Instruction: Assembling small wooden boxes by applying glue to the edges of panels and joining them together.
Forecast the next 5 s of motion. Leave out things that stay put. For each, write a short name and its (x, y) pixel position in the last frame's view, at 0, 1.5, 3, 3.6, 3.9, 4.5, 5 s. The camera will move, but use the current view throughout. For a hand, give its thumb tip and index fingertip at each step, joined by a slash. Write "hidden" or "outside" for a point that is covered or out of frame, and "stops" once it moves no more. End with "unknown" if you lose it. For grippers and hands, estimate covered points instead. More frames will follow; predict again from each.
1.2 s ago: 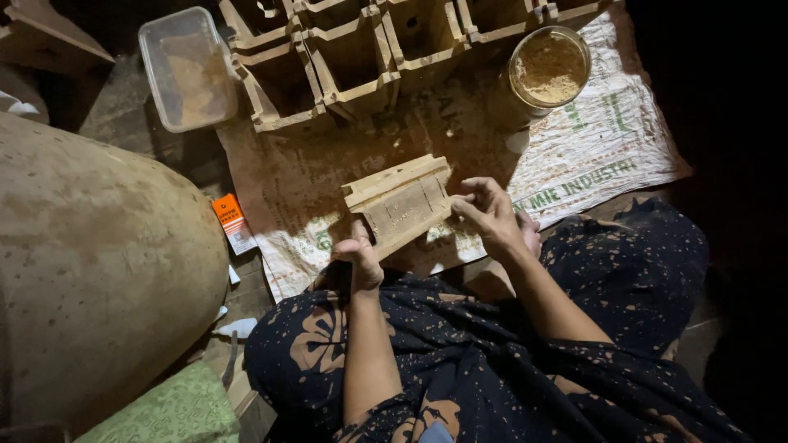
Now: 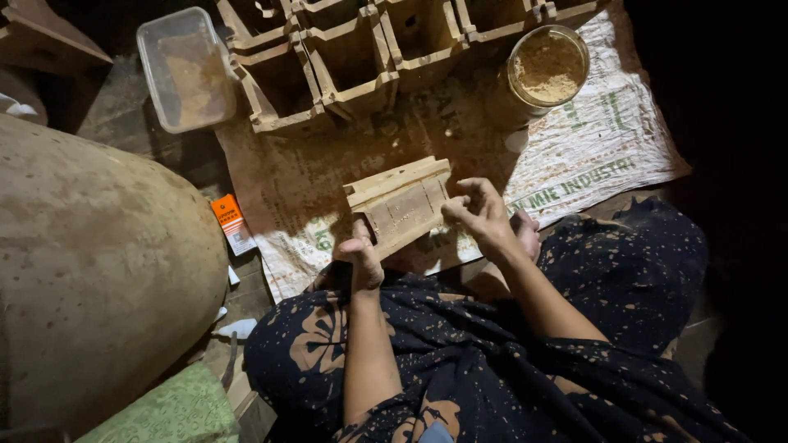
small white glue bottle: (516, 141) (516, 141) (516, 141) (492, 181) (434, 218) (444, 196) (417, 236)
left hand: (360, 238)/(366, 231) (350, 232)/(372, 224) (367, 226)/(367, 203) (355, 220)/(373, 209) (357, 231)/(377, 232) (349, 232)/(370, 223) (359, 215)/(366, 224)
right hand: (447, 206)/(461, 183) (419, 233)/(429, 229) (528, 159)/(568, 138) (479, 189)/(478, 177) (418, 233)/(439, 216) (424, 209)/(443, 196) (403, 247)/(418, 233)

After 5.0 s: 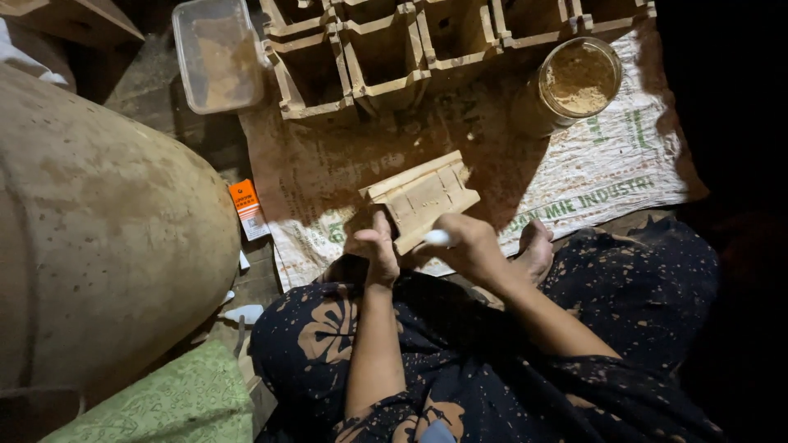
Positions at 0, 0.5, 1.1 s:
small white glue bottle: (436, 239) (441, 219) (429, 252)
left hand: (376, 213)/(382, 223) (393, 222)/(396, 209) (356, 235)/(363, 211)
right hand: (420, 249)/(436, 235) (435, 226)/(453, 220) (436, 258)/(438, 245)

